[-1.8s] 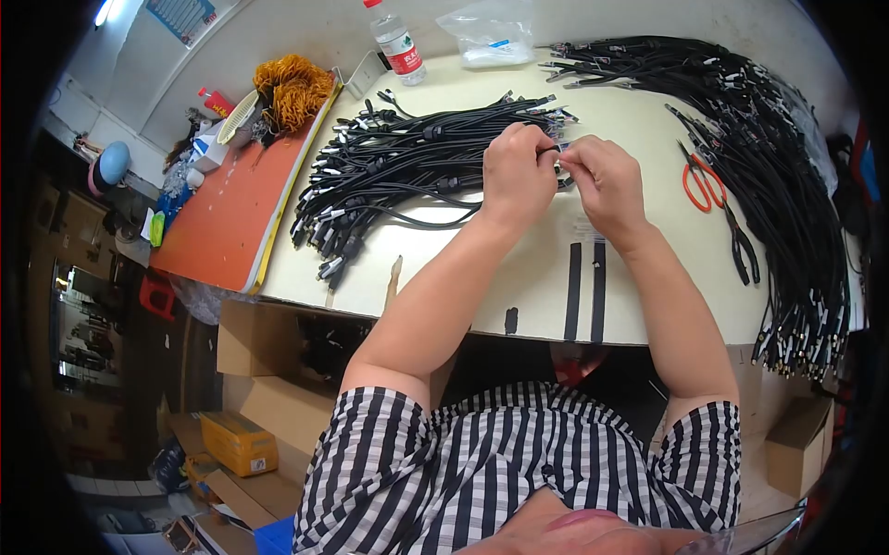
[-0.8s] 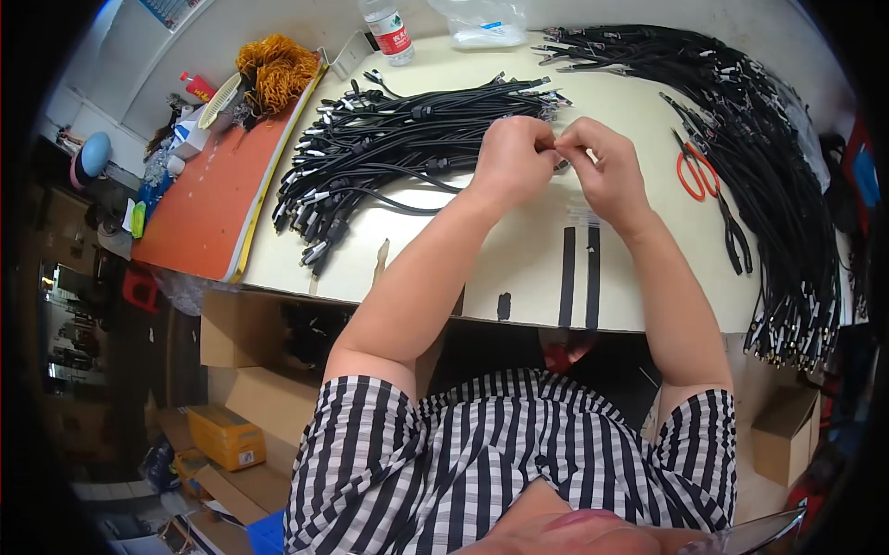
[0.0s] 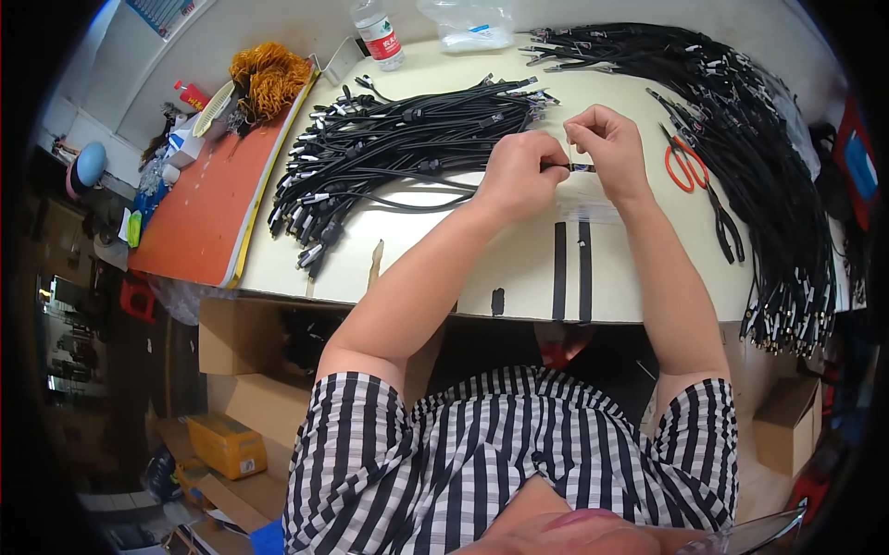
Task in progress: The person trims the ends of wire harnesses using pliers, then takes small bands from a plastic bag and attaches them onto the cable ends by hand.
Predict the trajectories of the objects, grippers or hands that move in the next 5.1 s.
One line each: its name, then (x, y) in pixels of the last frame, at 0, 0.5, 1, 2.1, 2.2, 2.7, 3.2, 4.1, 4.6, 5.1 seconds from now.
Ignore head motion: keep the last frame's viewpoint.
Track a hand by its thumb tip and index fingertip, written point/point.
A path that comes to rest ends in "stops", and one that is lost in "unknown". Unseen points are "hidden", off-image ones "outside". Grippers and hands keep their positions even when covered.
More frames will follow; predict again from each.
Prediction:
black cable harness with gland: (424, 208) (423, 212) (432, 203) (438, 204) (432, 213) (500, 214) stops
small white zip tie: (569, 150) (563, 148) (571, 143) (590, 145) (596, 169) (613, 280) stops
small white zip tie: hidden hidden hidden hidden hidden hidden (582, 165) (579, 147) (592, 138) (576, 142)
left hand: (562, 174)/(558, 163) (556, 163)/(551, 155) (559, 152)/(562, 140) (568, 161)/(570, 149) (567, 190)/(575, 176) (594, 229)/(603, 223) (562, 139)/(570, 135) (576, 148)/(575, 146) (586, 133)/(584, 131) (563, 122)/(566, 114)
right hand: (569, 129)/(569, 131) (562, 137)/(566, 140) (569, 123)/(572, 136) (589, 111)/(587, 124) (623, 103)/(617, 112) (600, 176)/(600, 174) (599, 172)/(606, 171) (627, 124)/(626, 112) (592, 151)/(592, 158) (588, 160)/(581, 154)

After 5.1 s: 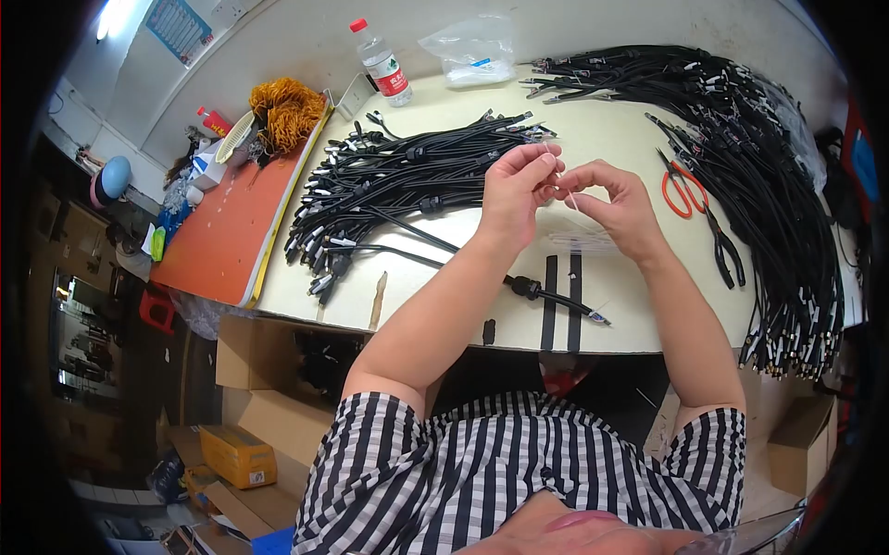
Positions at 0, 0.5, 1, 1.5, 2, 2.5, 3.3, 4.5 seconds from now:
black cable harness with gland: (429, 204) (429, 204) (429, 204) (429, 204) (429, 204) (429, 203) (429, 202) (445, 213)
small white zip tie: (561, 178) (576, 173) (581, 172) (576, 179) (577, 186) (594, 171) (559, 141) (562, 167)
left hand: (549, 158)/(553, 150) (570, 171)/(575, 167) (572, 175)/(576, 171) (567, 177)/(572, 175) (569, 185)/(573, 187) (507, 169)/(510, 164) (529, 138)/(530, 141) (538, 173)/(541, 158)
right hand: (572, 195)/(565, 189) (580, 185)/(578, 199) (582, 178)/(581, 193) (582, 185)/(583, 182) (578, 188)/(583, 187) (599, 164)/(602, 167) (566, 143)/(560, 132) (565, 169)/(561, 161)

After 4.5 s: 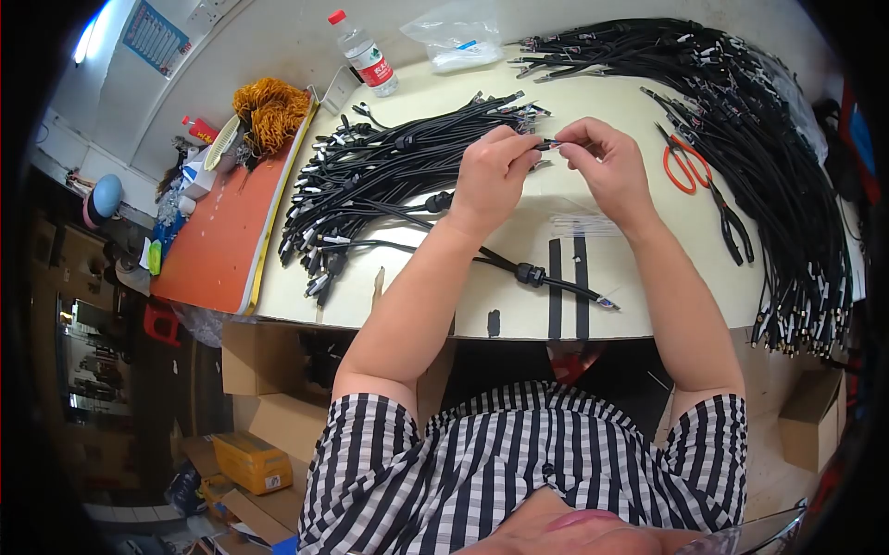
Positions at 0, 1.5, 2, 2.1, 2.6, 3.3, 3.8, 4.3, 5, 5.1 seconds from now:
black cable harness with gland: (439, 203) (432, 211) (437, 210) (437, 209) (437, 204) (438, 207) (443, 220) stops
small white zip tie: (558, 146) (580, 126) (567, 141) (564, 141) (543, 157) (553, 164) (556, 169) (548, 171) (553, 162) (554, 162)
left hand: (534, 154)/(536, 138) (525, 150)/(524, 146) (530, 154)/(528, 151) (531, 154)/(528, 152) (534, 156)/(526, 153) (539, 173)/(534, 168) (552, 185)/(545, 185) (548, 181)/(540, 178) (545, 171)/(547, 163) (544, 175)/(549, 164)
right hand: (562, 148)/(558, 140) (583, 135)/(580, 129) (572, 141)/(572, 135) (570, 145)/(569, 140) (550, 162)/(555, 160) (565, 160)/(564, 158) (562, 160)/(565, 156) (558, 173)/(554, 166) (560, 163)/(556, 159) (560, 162)/(557, 158)

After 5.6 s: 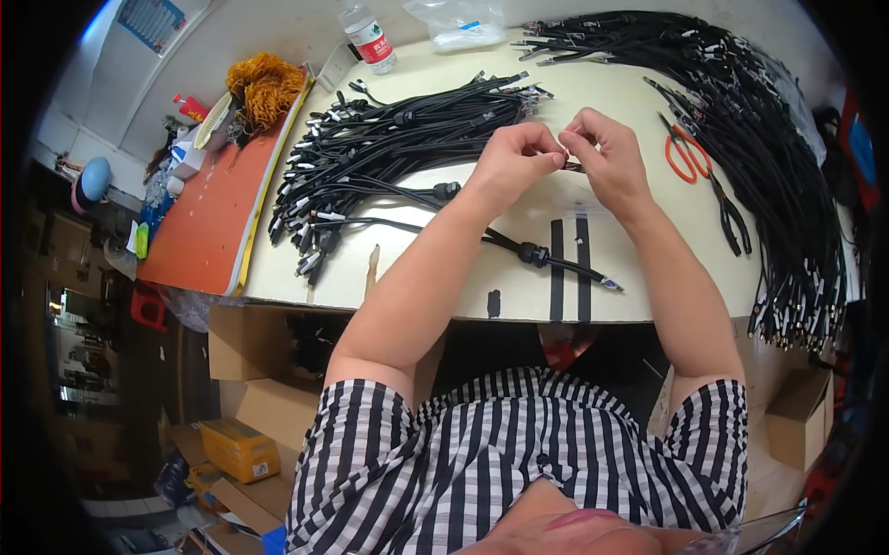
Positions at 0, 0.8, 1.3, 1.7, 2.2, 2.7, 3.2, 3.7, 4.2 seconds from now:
black cable harness with gland: (446, 190) (461, 188) (465, 186) (471, 185) (473, 185) (463, 199) (448, 216) stops
small white zip tie: (564, 144) (574, 138) (577, 139) (580, 137) (582, 141) hidden hidden hidden hidden
small white zip tie: hidden hidden hidden hidden hidden hidden hidden (575, 175) (564, 142)
left hand: (562, 158)/(561, 158) (566, 155)/(566, 139) (570, 155)/(575, 143) (570, 152)/(574, 144) (571, 161)/(576, 149) (571, 221)/(586, 214) (550, 215)/(562, 208) (557, 131)/(562, 125) (554, 123)/(553, 118)
right hand: (563, 137)/(567, 144) (573, 124)/(579, 138) (577, 120)/(580, 138) (580, 115)/(585, 134) (579, 122)/(586, 139) (624, 147)/(622, 152) (600, 181)/(597, 181) (587, 181)/(592, 178) (565, 141)/(568, 148)

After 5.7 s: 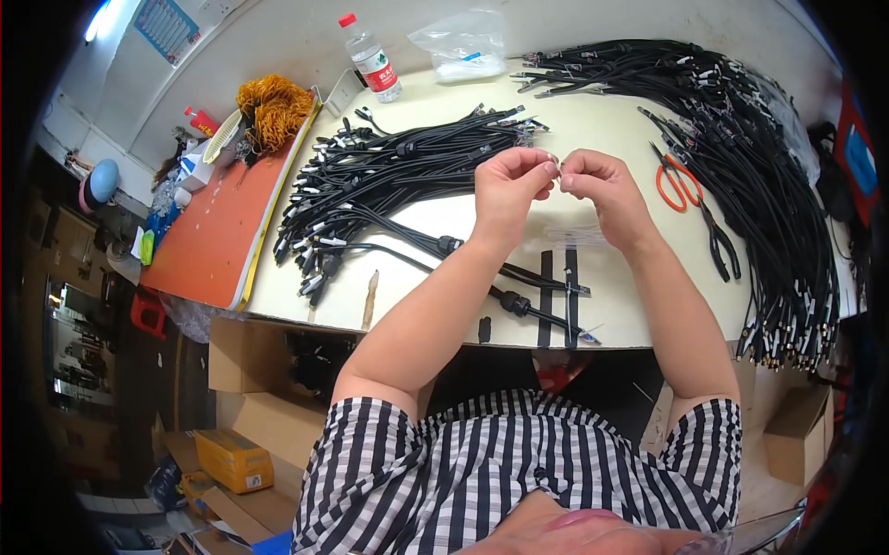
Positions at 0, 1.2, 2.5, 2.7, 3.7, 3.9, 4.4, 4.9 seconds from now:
black cable harness with gland: hidden hidden (438, 187) (432, 196) (431, 213) (430, 216) (434, 214) (436, 210)
small white zip tie: (556, 165) (562, 165) (569, 165) (562, 172) (554, 180) (570, 164) (561, 188) (561, 184)
left hand: (551, 164)/(552, 159) (557, 170)/(559, 168) (516, 175)/(516, 168) (516, 175)/(516, 172) (532, 189)/(534, 180) (525, 183)/(526, 176) (537, 186)/(540, 174) (532, 177)/(532, 172)
right hand: (565, 181)/(568, 186) (563, 171)/(565, 181) (579, 163)/(579, 163) (573, 172)/(572, 169) (559, 179)/(553, 176) (577, 161)/(572, 157) (565, 174)/(564, 170) (568, 170)/(566, 167)

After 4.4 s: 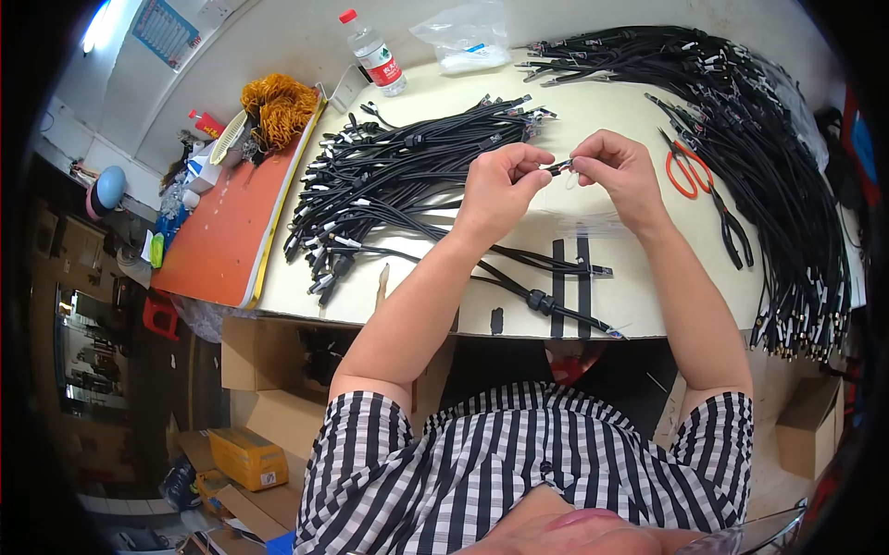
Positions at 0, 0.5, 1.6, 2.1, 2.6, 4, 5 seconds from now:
small white zip tie: (571, 176) (571, 172) (559, 171) (558, 168) (552, 170) (550, 180) (555, 174)
left hand: (547, 174)/(549, 163) (541, 166)/(541, 160) (547, 172)/(543, 167) (543, 173)/(539, 170) (541, 170)/(535, 168) (547, 187)/(541, 186) (552, 185)/(547, 184)
right hand: (575, 161)/(574, 157) (578, 158)/(575, 155) (575, 164)/(576, 166) (570, 165)/(575, 165) (563, 170)/(569, 170) (565, 195)/(558, 176) (560, 176)/(558, 174)

